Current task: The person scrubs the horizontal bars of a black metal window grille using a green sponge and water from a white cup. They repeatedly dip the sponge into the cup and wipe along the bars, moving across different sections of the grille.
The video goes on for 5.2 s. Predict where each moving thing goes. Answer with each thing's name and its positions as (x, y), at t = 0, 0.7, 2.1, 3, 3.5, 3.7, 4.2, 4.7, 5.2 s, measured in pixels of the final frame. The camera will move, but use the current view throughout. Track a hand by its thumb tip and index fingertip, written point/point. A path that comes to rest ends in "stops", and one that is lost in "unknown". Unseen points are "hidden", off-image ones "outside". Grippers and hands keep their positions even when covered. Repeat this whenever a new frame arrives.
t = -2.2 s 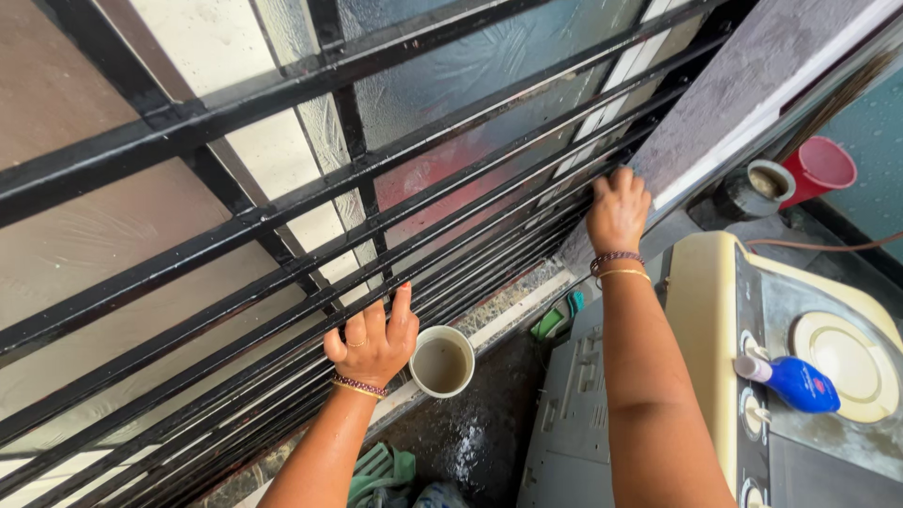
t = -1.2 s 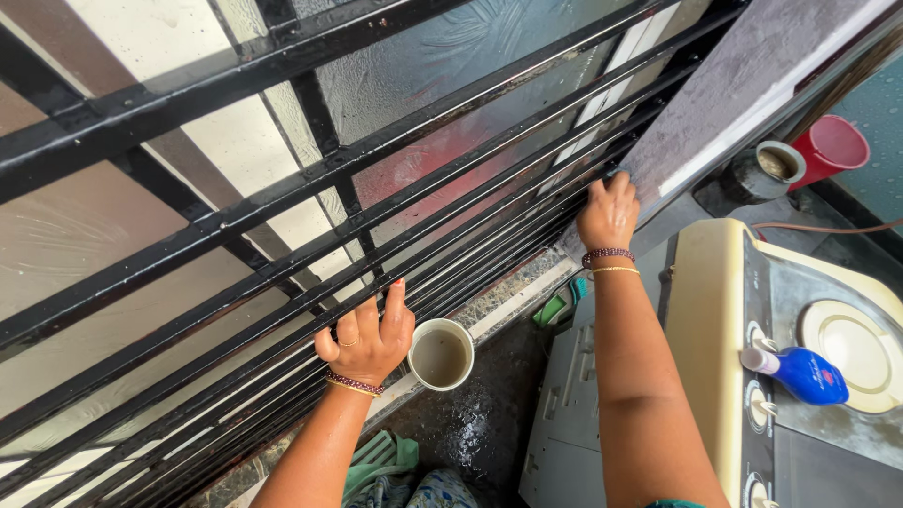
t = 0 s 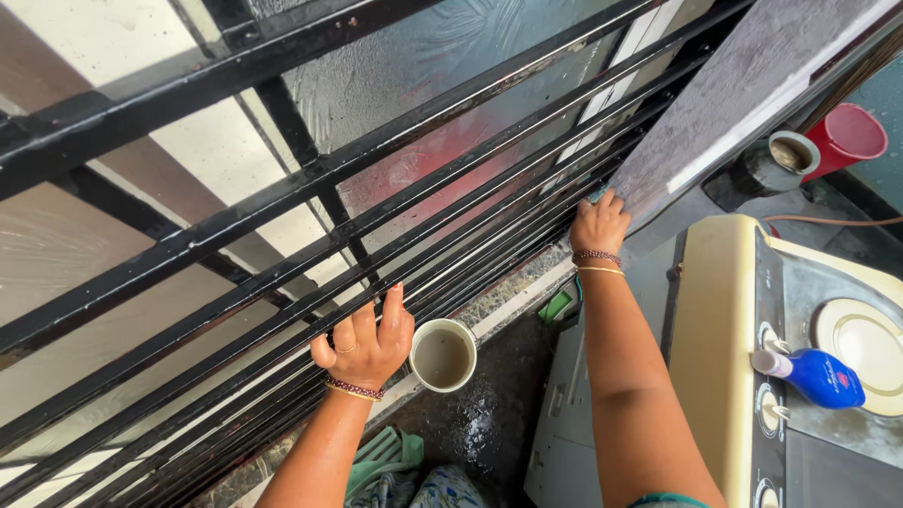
green sponge: (598, 195) (583, 212) hidden hidden (476, 276) (424, 286) (293, 373) outside outside
left hand: (390, 301)/(391, 284) (391, 296)/(390, 282) (394, 301)/(394, 281) (399, 319)/(398, 286) (374, 395)/(373, 360) (321, 415)/(307, 388) (220, 434)/(158, 433) (178, 474)/(119, 474) (127, 481)/(95, 466)
right hand: (585, 214)/(587, 209) (580, 238)/(579, 228) (422, 357)/(417, 349) (440, 354)/(435, 349) (481, 296)/(483, 281) (421, 297)/(426, 278) (307, 387)/(291, 367) outside/(22, 503) outside

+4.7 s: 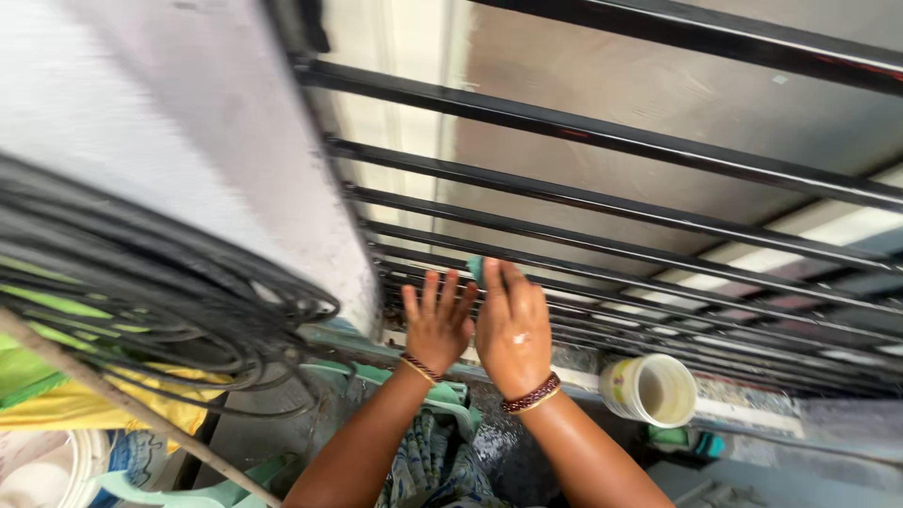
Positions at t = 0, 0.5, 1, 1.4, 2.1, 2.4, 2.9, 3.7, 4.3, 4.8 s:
green sponge: (480, 270) (390, 250) (645, 309) (447, 232) (358, 202) (487, 218) (511, 281) (394, 248) (420, 267) (387, 262)
left hand: (468, 310)/(469, 281) (474, 289)/(457, 263) (489, 278)/(465, 285) (484, 265)/(474, 260) (476, 226)/(470, 215) (477, 252)/(470, 255) (462, 279)/(462, 275) (410, 268)/(390, 253) (430, 283)/(420, 274) (407, 265)/(396, 245)
right hand: (493, 301)/(493, 258) (404, 275)/(393, 249) (618, 325)/(633, 319) (459, 270)/(441, 248) (352, 221)/(339, 198) (499, 225)/(470, 225) (526, 292)/(530, 286) (462, 256)/(481, 248) (474, 257)/(492, 248) (486, 261)/(501, 248)

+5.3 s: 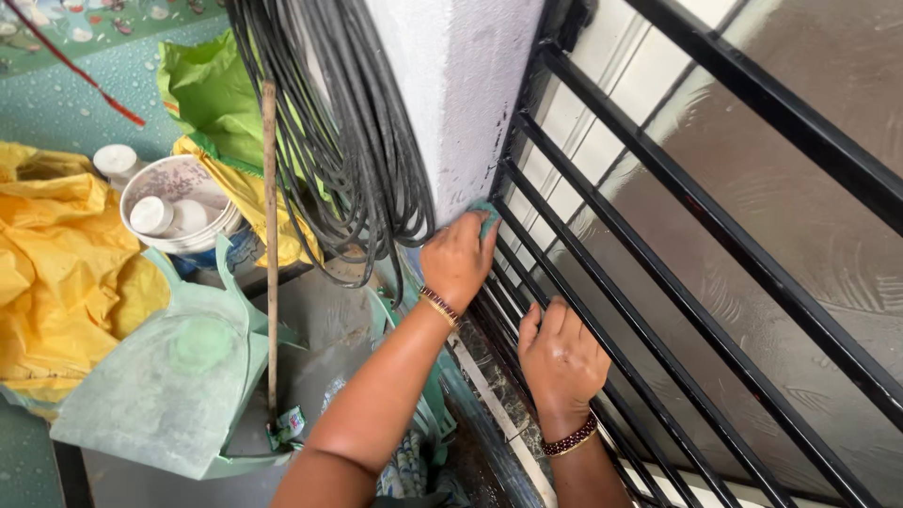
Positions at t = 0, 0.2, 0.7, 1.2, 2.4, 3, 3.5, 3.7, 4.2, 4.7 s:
green sponge: (487, 217) (498, 207) (496, 224) (493, 243) (509, 252) (506, 332) (497, 199) (637, 197) (660, 269) (589, 191)
left hand: (493, 226)/(483, 221) (496, 227)/(498, 213) (495, 235)/(490, 227) (473, 250)/(484, 215) (481, 241)/(504, 227) (494, 323)/(505, 307) (504, 216)/(497, 189) (609, 235)/(636, 208) (635, 279)/(678, 271) (577, 227)/(610, 200)
right hand: (540, 298)/(559, 299) (541, 300)/(559, 301) (542, 304)/(561, 301) (547, 303)/(567, 299) (541, 303)/(558, 299) (519, 328)/(524, 312) (542, 315)/(566, 301) (545, 319)/(563, 309) (549, 325)/(564, 319) (550, 319)/(563, 310)

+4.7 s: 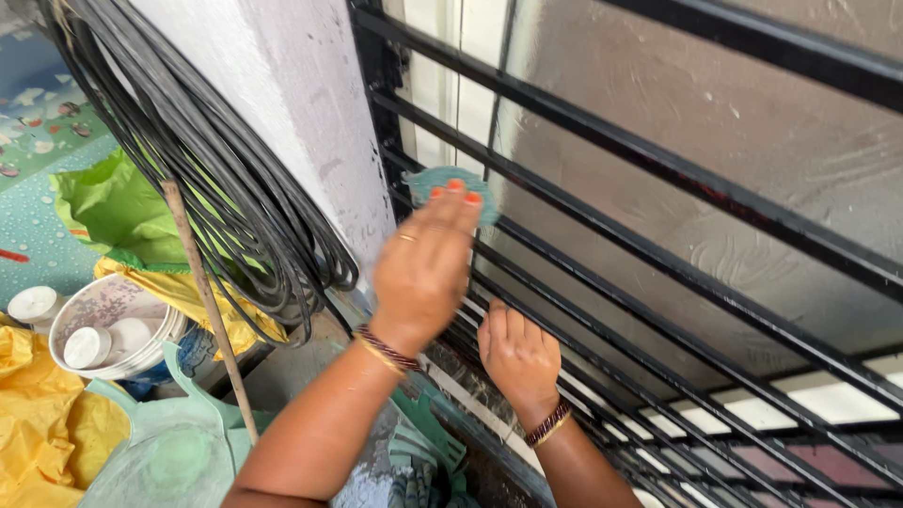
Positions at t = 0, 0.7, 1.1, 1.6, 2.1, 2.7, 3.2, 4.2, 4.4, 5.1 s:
green sponge: (451, 195) (568, 260) (430, 126) (382, 111) (447, 147) (535, 213) (615, 273) (597, 264) (505, 244) (633, 331)
left hand: (456, 229)/(471, 197) (553, 282)/(575, 262) (427, 142)/(433, 109) (370, 121)/(366, 104) (426, 151)/(462, 120) (860, 437)/outside (634, 282)/(634, 251) (568, 276)/(589, 256) (486, 258)/(492, 233) (593, 324)/(621, 312)
right hand: (492, 316)/(500, 304) (497, 318)/(505, 308) (493, 318)/(499, 304) (490, 332)/(497, 302) (511, 266)/(516, 250) (526, 312)/(533, 277) (573, 384)/(578, 376) (547, 395)/(556, 383) (564, 416)/(570, 409) (641, 445)/(661, 454)

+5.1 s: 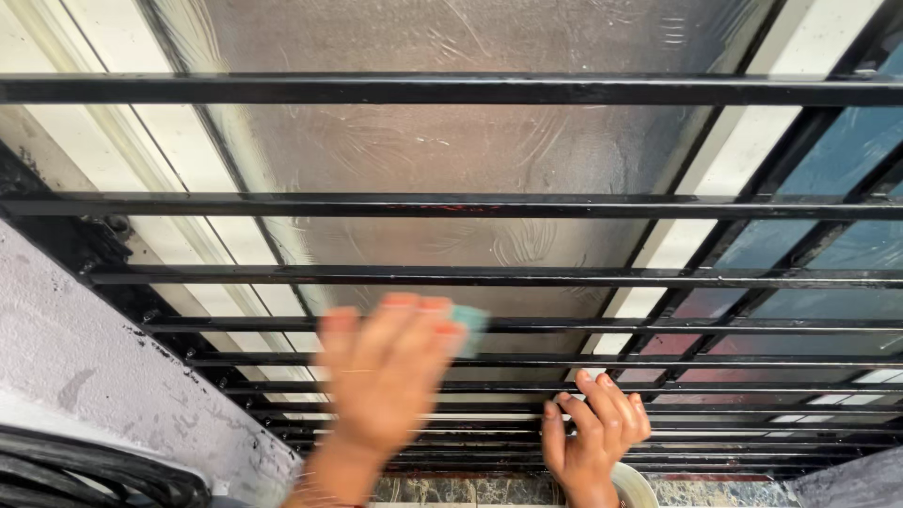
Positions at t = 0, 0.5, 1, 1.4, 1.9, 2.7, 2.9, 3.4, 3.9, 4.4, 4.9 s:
green sponge: (463, 329) (511, 318) (390, 317) (372, 393) (599, 470) (590, 456) (587, 451) (580, 440) (240, 378) (275, 372) (549, 370)
left hand: (435, 344)/(442, 322) (489, 346)/(484, 322) (380, 331)/(386, 316) (368, 416)/(366, 408) (435, 438)/(435, 411) (357, 365)/(351, 366) (354, 368)/(350, 364) (359, 376)/(350, 372) (378, 382)/(356, 363) (372, 373)/(362, 351) (374, 379)/(364, 364)
right hand: (549, 400)/(563, 395) (540, 395)/(551, 394) (544, 394)/(546, 395) (448, 445)/(447, 425) (611, 479)/(608, 469) (590, 474)/(591, 457) (598, 472)/(597, 463) (579, 443)/(573, 425) (264, 400)/(247, 351) (314, 393)/(292, 356) (540, 374)/(535, 354)

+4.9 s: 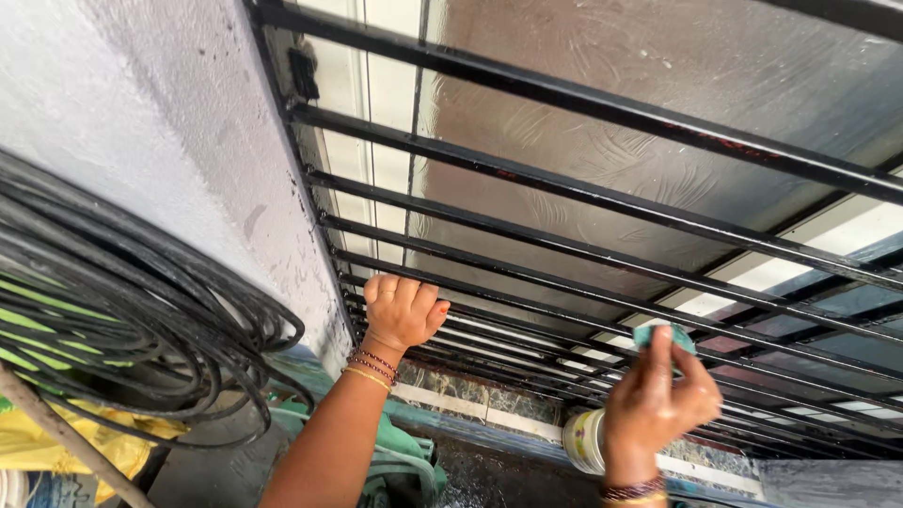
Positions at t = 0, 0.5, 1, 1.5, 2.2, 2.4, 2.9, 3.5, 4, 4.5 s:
green sponge: (662, 337) (483, 291) (466, 269) (450, 247) (477, 228) (657, 271) (495, 253) (748, 327) (783, 323) (826, 353)
left hand: (448, 298)/(435, 280) (445, 291)/(431, 287) (430, 272)/(419, 261) (446, 279)/(434, 284) (439, 278)/(426, 276) (436, 279)/(425, 279) (439, 276)/(425, 280) (520, 324)/(509, 305) (650, 370)/(642, 350) (677, 371)/(661, 344)
right hand: (645, 338)/(655, 319) (482, 308)/(462, 289) (389, 270)/(368, 225) (477, 277)/(453, 259) (517, 238)/(501, 212) (676, 272)/(676, 256) (518, 285)/(499, 264) (712, 334)/(725, 322) (765, 353)/(770, 328) (829, 377)/(832, 365)

